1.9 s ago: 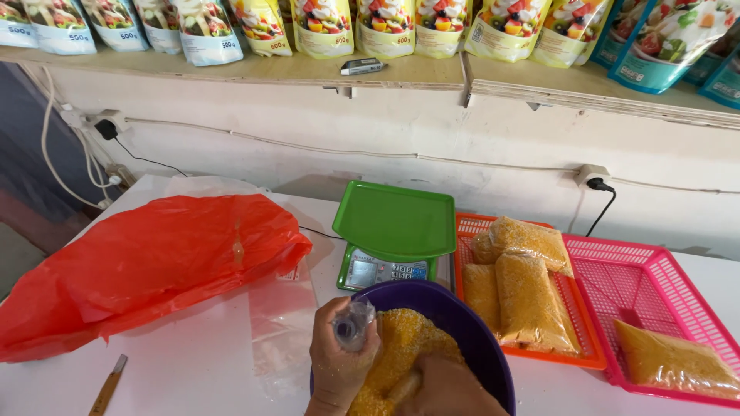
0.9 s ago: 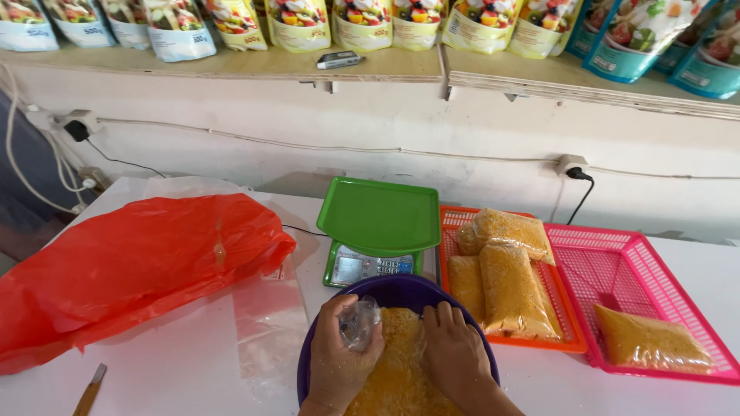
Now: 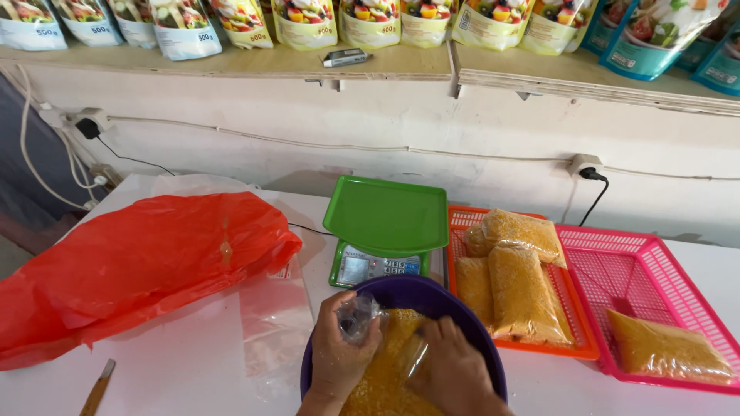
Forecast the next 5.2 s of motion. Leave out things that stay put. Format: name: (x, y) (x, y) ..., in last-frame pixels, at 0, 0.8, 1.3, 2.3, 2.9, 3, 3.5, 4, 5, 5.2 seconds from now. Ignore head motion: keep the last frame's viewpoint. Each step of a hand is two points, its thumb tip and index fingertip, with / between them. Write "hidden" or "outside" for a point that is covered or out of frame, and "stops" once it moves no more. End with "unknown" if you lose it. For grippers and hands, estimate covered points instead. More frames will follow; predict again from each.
clear plastic bag with funnel: (358, 319) (360, 317) (357, 316) (402, 343) (401, 344) (401, 344) (405, 358) (404, 364) stops
small clear glass cup: (416, 357) (398, 396) (418, 372) (436, 332) (429, 338) stops
left hand: (374, 319)/(347, 291) (378, 319)/(352, 290) (382, 319)/(345, 286) (413, 367)/(396, 308) (408, 365)/(394, 310) (411, 367)/(395, 311) (421, 390)/(405, 321) (423, 393)/(407, 324) (417, 385)/(402, 316) (419, 386)/(404, 316)
right hand: (414, 375)/(417, 331) (402, 405)/(394, 389) (429, 363)/(407, 350) (454, 325)/(447, 319) (442, 334)/(448, 319) (445, 332)/(451, 319) (447, 332)/(453, 314) (442, 335)/(450, 314) (437, 339)/(451, 313) (435, 340)/(450, 313)

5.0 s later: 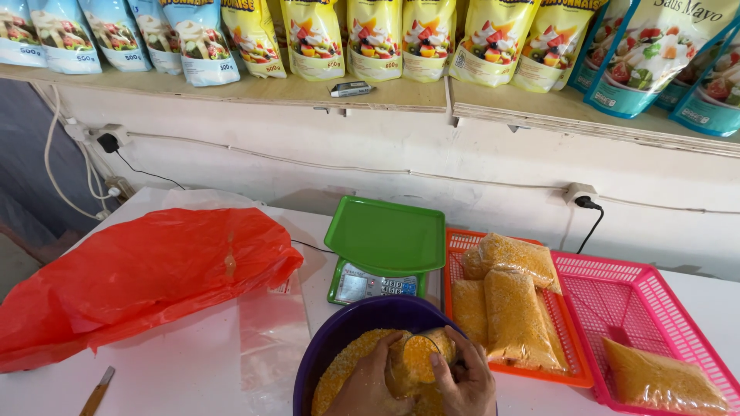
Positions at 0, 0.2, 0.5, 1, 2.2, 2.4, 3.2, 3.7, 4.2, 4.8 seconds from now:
clear plastic bag with funnel: (399, 377) (398, 377) (398, 377) (397, 379) (398, 384) (398, 384) (399, 386) (393, 401) (393, 391) (396, 368)
small clear glass cup: (427, 354) (427, 354) (425, 353) (423, 354) (418, 356) (418, 356) (420, 350) (418, 351) (416, 350) (443, 343)
right hand: (434, 355)/(449, 331) (432, 356)/(448, 330) (430, 357)/(448, 330) (430, 359)/(448, 331) (418, 369)/(440, 333) (417, 371)/(440, 333) (413, 371)/(440, 330) (409, 376)/(437, 333) (399, 383)/(426, 342) (409, 373)/(446, 349)

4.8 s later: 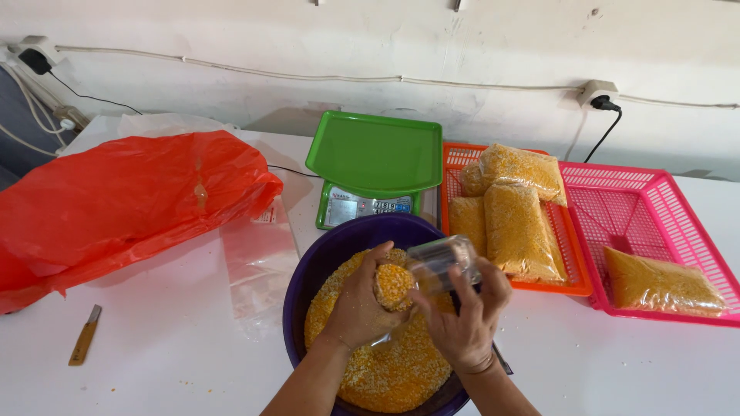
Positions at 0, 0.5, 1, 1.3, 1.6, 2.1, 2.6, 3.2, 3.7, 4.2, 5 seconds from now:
clear plastic bag with funnel: (392, 291) (369, 277) (375, 270) (383, 268) (386, 271) (385, 267) (361, 271) (357, 268) (359, 268) (366, 272) (383, 285)
small clear glass cup: (443, 265) (426, 269) (427, 275) (422, 281) (422, 282) (419, 281) (412, 302) (403, 328) (404, 323) (395, 319) (407, 268)
left hand: (415, 312)/(391, 243) (391, 282)/(354, 232) (396, 272)/(353, 216) (409, 271)/(361, 204) (411, 271)/(364, 202) (412, 277)/(370, 199) (378, 269)/(339, 229) (376, 262)/(333, 225) (377, 263)/(335, 225) (381, 279)/(346, 226) (402, 308)/(379, 245)
right hand: (407, 296)/(447, 270) (411, 282)/(432, 250) (408, 300)/(417, 261) (407, 300)/(416, 265) (407, 301)/(416, 264) (407, 299)/(417, 264) (403, 314)/(398, 280) (393, 348)/(401, 317) (389, 337)/(403, 335) (393, 292)/(395, 301) (421, 251)/(428, 254)

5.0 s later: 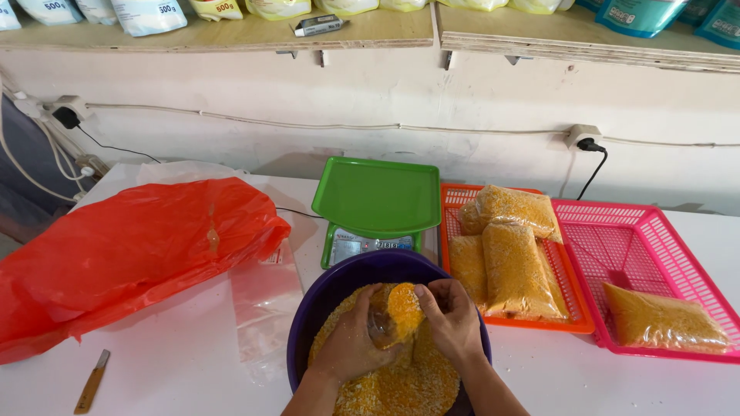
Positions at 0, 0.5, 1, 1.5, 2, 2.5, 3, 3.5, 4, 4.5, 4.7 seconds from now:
right hand: (420, 289)/(427, 292) (413, 295)/(431, 289) (408, 300)/(434, 286) (403, 307)/(429, 285) (397, 313)/(422, 283) (389, 323)/(417, 286) (381, 329)/(411, 291) (374, 335)/(403, 303) (375, 335)/(402, 314) (383, 334)/(409, 318) (386, 333)/(413, 317)

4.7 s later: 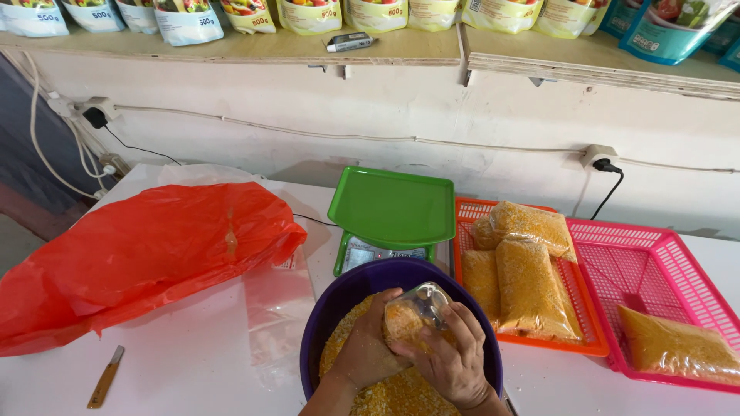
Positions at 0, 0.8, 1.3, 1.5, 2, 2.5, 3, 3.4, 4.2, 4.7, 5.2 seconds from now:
clear plastic bag with funnel: (395, 337) (375, 317) (375, 316) (375, 315) (378, 313) (387, 308) (387, 296) (385, 305) (366, 311) (354, 309) (356, 303)
small clear glass cup: (417, 313) (428, 300) (419, 321) (420, 321) (416, 319) (416, 318) hidden hidden (432, 299) (410, 346) (414, 352)
left hand: (420, 350)/(398, 291) (397, 329)/(368, 278) (395, 327)/(364, 276) (394, 326)/(364, 274) (396, 323)/(365, 269) (405, 315)/(373, 254) (412, 302)/(372, 238) (400, 305)/(370, 258) (387, 313)/(345, 286) (364, 300)/(329, 272) (366, 294)/(333, 269)
right hand: (399, 344)/(428, 329) (414, 312)/(441, 284) (407, 336)/(422, 297) (404, 333)/(422, 297) (403, 331)/(423, 290) (406, 329)/(424, 290) (417, 327)/(424, 291) (404, 328)/(423, 290) (415, 323)/(429, 295) (411, 353)/(414, 295) (419, 337)/(417, 296)

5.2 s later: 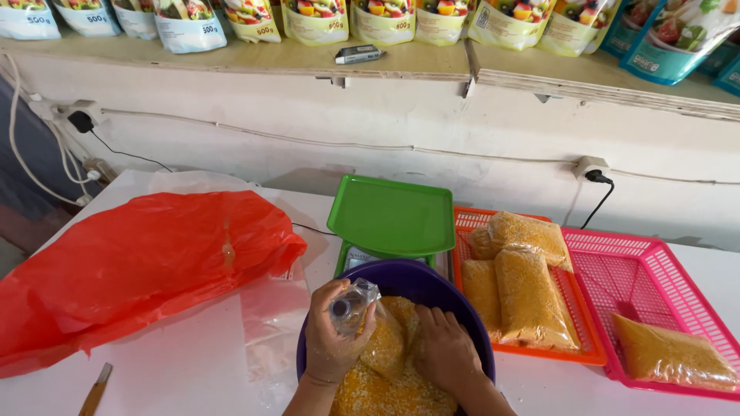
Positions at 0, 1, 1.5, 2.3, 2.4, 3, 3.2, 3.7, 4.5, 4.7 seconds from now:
clear plastic bag with funnel: (361, 317) (370, 325) (403, 354) (408, 358) (408, 361) (408, 362) (408, 365) (403, 364) (393, 354) (394, 355)
small clear glass cup: (416, 363) (425, 377) (440, 329) (428, 337) (426, 337) (421, 337) (421, 340) (416, 340) (404, 333) (402, 333)
left hand: (370, 306)/(337, 282) (392, 326)/(346, 285) (421, 373)/(392, 299) (426, 389)/(404, 310) (426, 389)/(404, 312) (428, 389)/(406, 316) (427, 387)/(409, 317) (425, 383)/(411, 317) (425, 375)/(405, 309) (423, 371)/(403, 308)
right hand: (420, 348)/(418, 306) (433, 363)/(426, 332) (458, 321)/(467, 297) (442, 339)/(456, 304) (437, 342)/(453, 305) (428, 353)/(443, 306) (424, 360)/(440, 308) (416, 369)/(432, 310) (403, 371)/(405, 318) (401, 374)/(401, 326)

